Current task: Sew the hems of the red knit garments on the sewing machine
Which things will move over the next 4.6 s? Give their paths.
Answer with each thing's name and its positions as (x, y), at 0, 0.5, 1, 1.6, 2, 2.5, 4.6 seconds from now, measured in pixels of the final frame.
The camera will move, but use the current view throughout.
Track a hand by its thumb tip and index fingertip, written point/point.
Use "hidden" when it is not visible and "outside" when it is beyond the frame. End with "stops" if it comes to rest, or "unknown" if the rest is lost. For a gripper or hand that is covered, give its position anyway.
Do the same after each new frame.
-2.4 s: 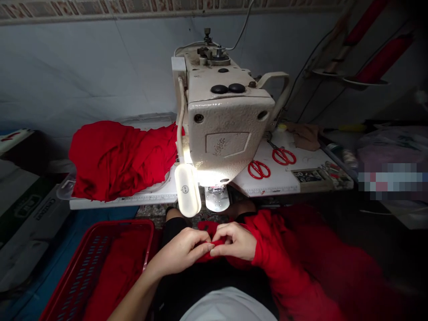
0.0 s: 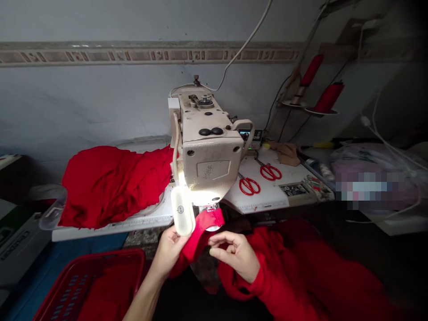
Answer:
red knit garment: (198, 232) (225, 279) (215, 263) (216, 249) (216, 243) (217, 228) hidden
left hand: (192, 229)/(192, 235) (227, 280)/(227, 272) (204, 245)/(209, 241) (201, 230)/(204, 238) (202, 220)/(199, 226) (202, 207)/(197, 216) (67, 219)/(68, 222)
right hand: (210, 252)/(209, 242) (219, 300)/(232, 301) (221, 243)/(222, 251) (225, 225)/(226, 234) (227, 216)/(229, 225) (229, 207)/(230, 213) unknown

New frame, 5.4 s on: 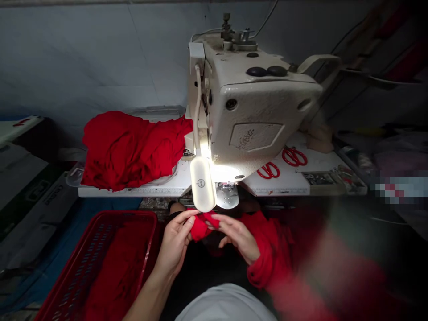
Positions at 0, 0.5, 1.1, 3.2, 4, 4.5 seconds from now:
red knit garment: (205, 228) (221, 248) (226, 243) (227, 209) (230, 224) (232, 262)
left hand: (195, 217)/(196, 210) (225, 249)/(211, 251) (219, 229)/(223, 223) (213, 199)/(215, 201) (217, 232)/(215, 237) (241, 269)/(233, 263)
right hand: (220, 226)/(212, 222) (228, 240)/(229, 240) (236, 227)/(238, 235) (248, 199)/(245, 201) (229, 223)/(225, 233) (228, 274)/(238, 270)

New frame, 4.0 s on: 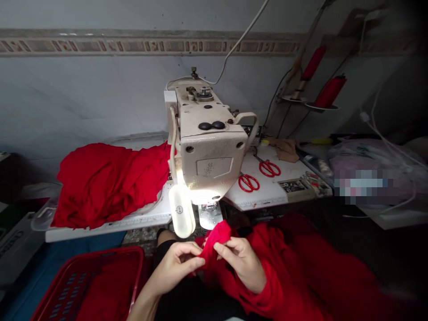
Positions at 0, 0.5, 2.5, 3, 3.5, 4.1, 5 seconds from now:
red knit garment: (217, 245) (223, 289) (215, 230) (198, 247) (211, 274) (210, 256) (213, 263)
left hand: (205, 257)/(204, 263) (231, 294)/(224, 289) unknown
right hand: (215, 245)/(213, 256) (221, 304)/(230, 297) (232, 214)/(231, 218) (194, 300)/(190, 288) (211, 273)/(214, 280) (239, 233)/(244, 243) (222, 243)/(225, 251)

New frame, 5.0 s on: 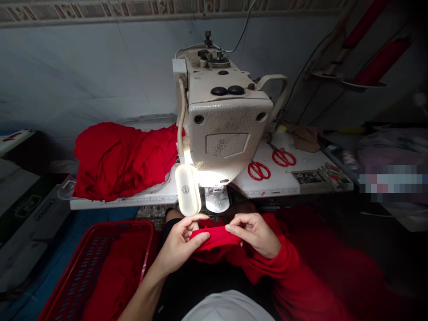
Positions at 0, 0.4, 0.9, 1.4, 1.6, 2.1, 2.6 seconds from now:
red knit garment: (217, 243) (219, 233) (222, 216) (219, 211) (208, 211) (207, 218) (222, 262)
left hand: (207, 232)/(208, 222) (203, 219)/(210, 221) unknown
right hand: (227, 226)/(229, 234) (230, 216)/(233, 225) (237, 193)/(238, 200) (239, 195)/(237, 200) (240, 207)/(236, 205) (210, 238)/(210, 219) (219, 267)/(228, 268)

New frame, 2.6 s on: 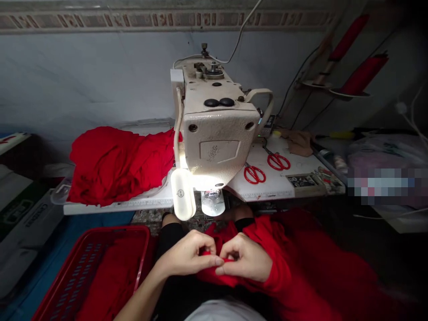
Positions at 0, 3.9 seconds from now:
left hand: (224, 262)/(215, 264) (186, 255)/(183, 254)
right hand: (214, 271)/(224, 272) (207, 242)/(207, 246)

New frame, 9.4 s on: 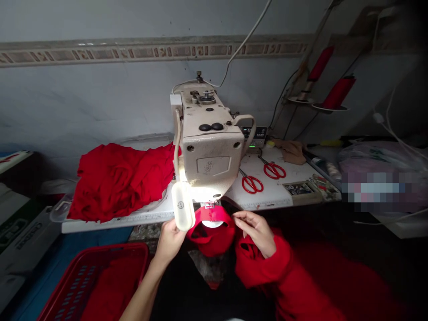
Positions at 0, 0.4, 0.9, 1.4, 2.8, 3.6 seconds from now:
red knit garment: (211, 228) (203, 236) (210, 266) (215, 249) (211, 257) (215, 241)
left hand: (189, 222)/(187, 232) (206, 268)/(208, 273) (202, 257)/(192, 265) (194, 250)/(197, 256) (202, 242)/(202, 239) (200, 220)/(199, 227)
right hand: (234, 219)/(233, 218) (202, 279)/(199, 273) (218, 254)/(225, 259) (225, 243)/(225, 232) (224, 236)/(227, 245) (230, 217)/(231, 225)

